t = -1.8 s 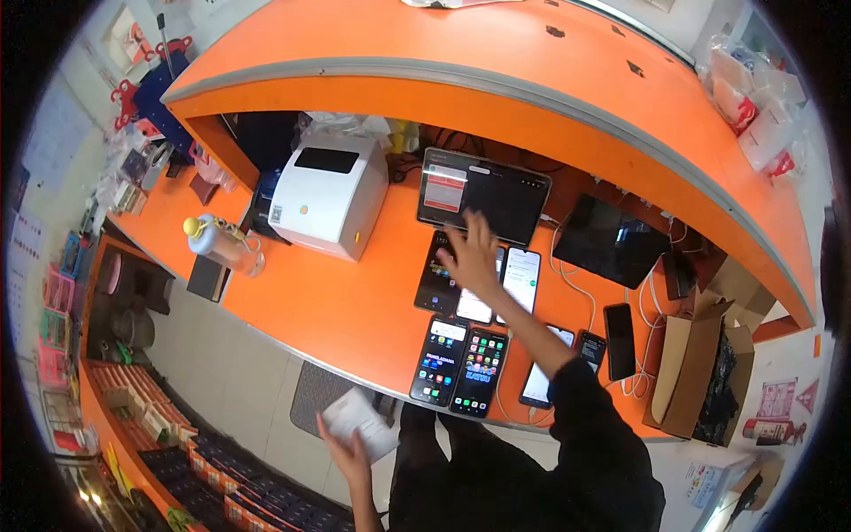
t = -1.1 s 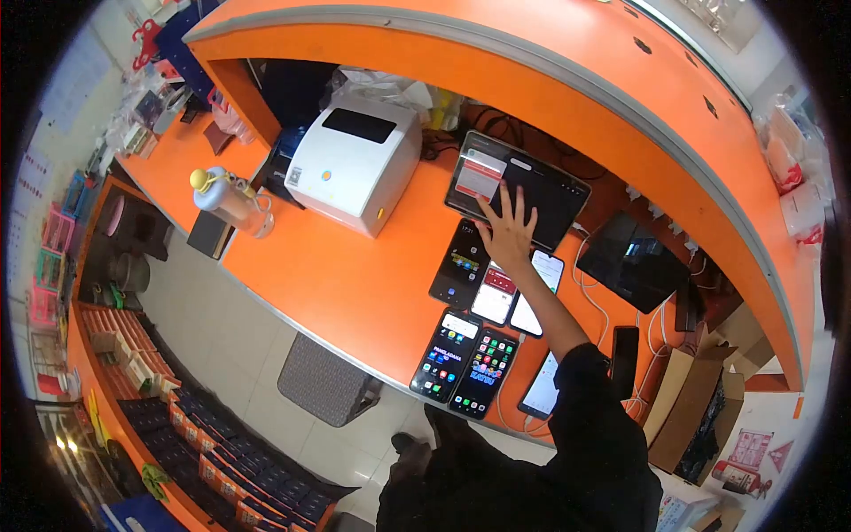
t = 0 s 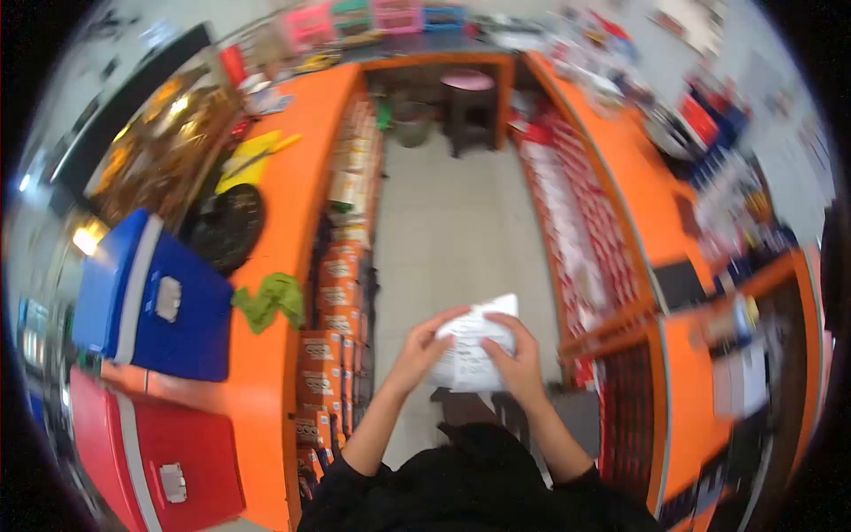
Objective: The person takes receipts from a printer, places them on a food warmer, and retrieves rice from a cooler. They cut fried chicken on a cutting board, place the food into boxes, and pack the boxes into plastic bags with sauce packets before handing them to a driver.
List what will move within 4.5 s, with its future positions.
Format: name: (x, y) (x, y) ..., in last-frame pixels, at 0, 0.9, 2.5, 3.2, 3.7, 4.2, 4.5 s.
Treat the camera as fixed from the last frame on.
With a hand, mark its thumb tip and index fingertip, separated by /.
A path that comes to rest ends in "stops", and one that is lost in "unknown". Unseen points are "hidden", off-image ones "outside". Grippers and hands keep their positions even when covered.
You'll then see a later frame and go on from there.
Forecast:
narrow white paper receipt: (472, 366) (116, 112) (140, 82) stops
wide printed paper receipt: (484, 323) (128, 90) (114, 108) stops
orange and blue takeaway box: hidden hidden hidden hidden hidden (334, 467) (375, 419)
orange and blue takeaway box: hidden hidden hidden hidden hidden (313, 453) (347, 396)
left hand: (457, 340)/(464, 310) (118, 107)/(107, 99) (247, 190)/(230, 187) (352, 482)/(355, 485) (309, 497)/(308, 493) (333, 469)/(342, 468) (394, 410)/(396, 414)
right hand: (482, 343)/(487, 316) (134, 86)/(126, 74) (271, 138)/(260, 130) (309, 447)/(314, 448) (294, 463)/(300, 465) (307, 432)/(310, 436) (343, 363)/(338, 366)

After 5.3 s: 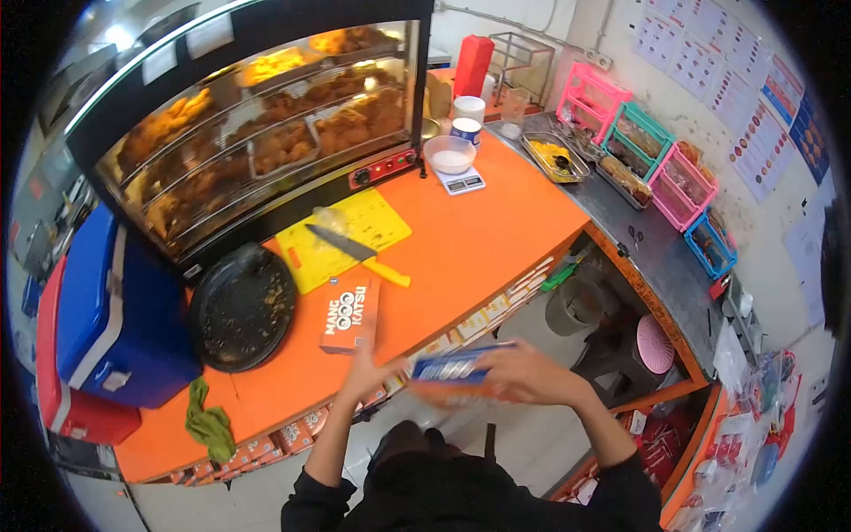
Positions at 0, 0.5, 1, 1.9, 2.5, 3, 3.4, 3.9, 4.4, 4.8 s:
orange and blue takeaway box: (459, 374) (397, 281) (476, 194) (473, 182) stops
orange and blue takeaway box: (348, 315) (353, 309) (358, 303) (497, 269) (473, 275) hidden hidden hidden hidden hidden
red cooler lid: (51, 346) (51, 346) (51, 346) (51, 346) (51, 346) (51, 346) (49, 360) (41, 359) (83, 249) (62, 270)
wrapped white rice ball: hidden hidden hidden hidden hidden hidden hidden hidden (41, 386) (58, 381)
left hand: (394, 360)/(361, 329) (386, 274)/(377, 251) (388, 324)/(335, 312) (510, 274)/(467, 279) (463, 336)/(464, 329) (240, 488)/(243, 485) outside unknown
right hand: (499, 395)/(490, 380) (444, 279)/(431, 269) (472, 171)/(468, 162) (523, 244)/(497, 257) (499, 240)/(484, 237) (206, 257)/(201, 236) unknown

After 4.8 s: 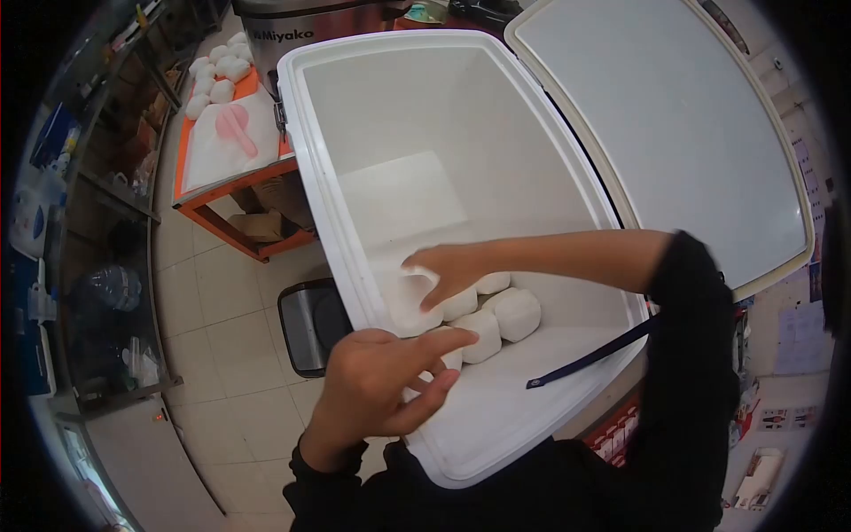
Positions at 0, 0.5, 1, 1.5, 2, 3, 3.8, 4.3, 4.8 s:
red cooler lid: (672, 133) (672, 133) (672, 133) (672, 133) (711, 160) (510, 192) stops
wrapped white rice ball: (419, 295) (440, 312) (449, 385) (641, 519) (489, 484) (721, 322) (692, 231) stops
wrapped white rice ball: (441, 356) (441, 356) (456, 374) (564, 501) (474, 497) (701, 303) (718, 226) (705, 218) (694, 212)
left hand: (449, 369)/(468, 344) (445, 368)/(468, 342) outside/(405, 508) outside/(525, 479) (488, 522)/(453, 483) (712, 314)/(702, 299) (726, 237)/(716, 225) (685, 228)/(682, 224) (692, 232)/(687, 230)
right hand: (431, 305)/(416, 264) (447, 361)/(417, 327) (463, 396)/(431, 362) (725, 467)/(753, 410) unknown

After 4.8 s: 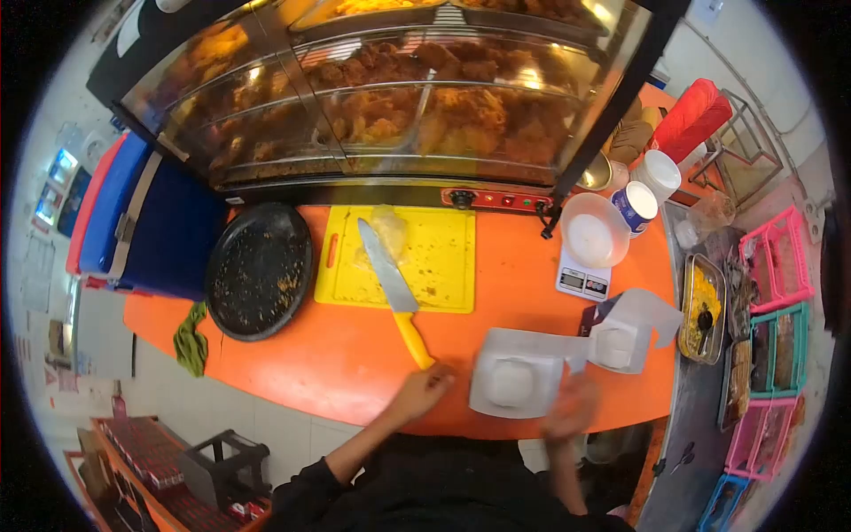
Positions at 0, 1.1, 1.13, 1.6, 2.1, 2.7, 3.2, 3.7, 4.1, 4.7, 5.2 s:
crumpled greasy clear plastic: (386, 231) (363, 284) (367, 289) (444, 390) (437, 410) (453, 438) (367, 406) (296, 506) outside outside outside
yellow-handled knife: (398, 294) (449, 303) (450, 307) (449, 302) (449, 302) (449, 302) (449, 302) (449, 302) hidden hidden hidden
left hand: (445, 375)/(446, 364) (356, 310)/(353, 307) (357, 310)/(355, 307) (423, 414)/(423, 402) (413, 420)/(424, 413) (427, 419)/(433, 408) (363, 430)/(369, 419) (301, 525)/(297, 520) outside outside outside
right hand: (558, 386)/(569, 374) (414, 377)/(419, 359) (410, 383)/(414, 365) (424, 405)/(420, 393) (433, 412)/(422, 416) (432, 454)/(427, 459) (387, 461)/(377, 441) (294, 505)/(294, 506) outside outside outside

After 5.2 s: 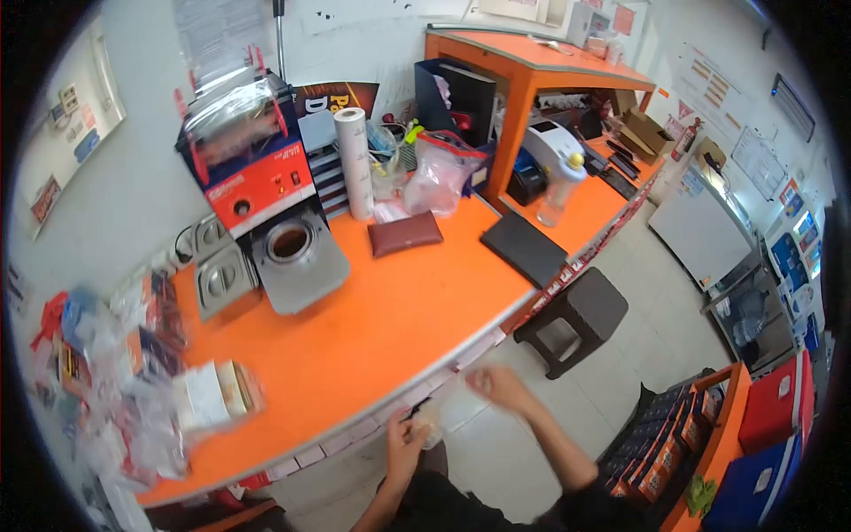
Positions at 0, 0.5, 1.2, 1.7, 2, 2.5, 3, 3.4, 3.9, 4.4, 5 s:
crumpled greasy clear plastic: (428, 419) (378, 296) (473, 242) (519, 282) (548, 308) (539, 316) (531, 323) (525, 328) hidden hidden hidden
left hand: (431, 430)/(423, 418) (374, 297)/(375, 294) (484, 242)/(484, 223) (562, 311)/(571, 296) (564, 313)/(549, 294) (567, 328)/(560, 325) (575, 374)/(569, 369) (520, 320)/(523, 311) (577, 339)/(585, 326) (572, 296)/(572, 291) (544, 184)/(539, 180)
right hand: (467, 383)/(465, 378) (399, 172)/(403, 169) (533, 225)/(525, 201) (559, 265)/(562, 242) (610, 264)/(577, 240) (650, 284)/(621, 240) (670, 279)/(640, 230) (613, 282)/(607, 283) (608, 324)/(600, 330) (657, 251)/(652, 260) (558, 96)/(547, 96)

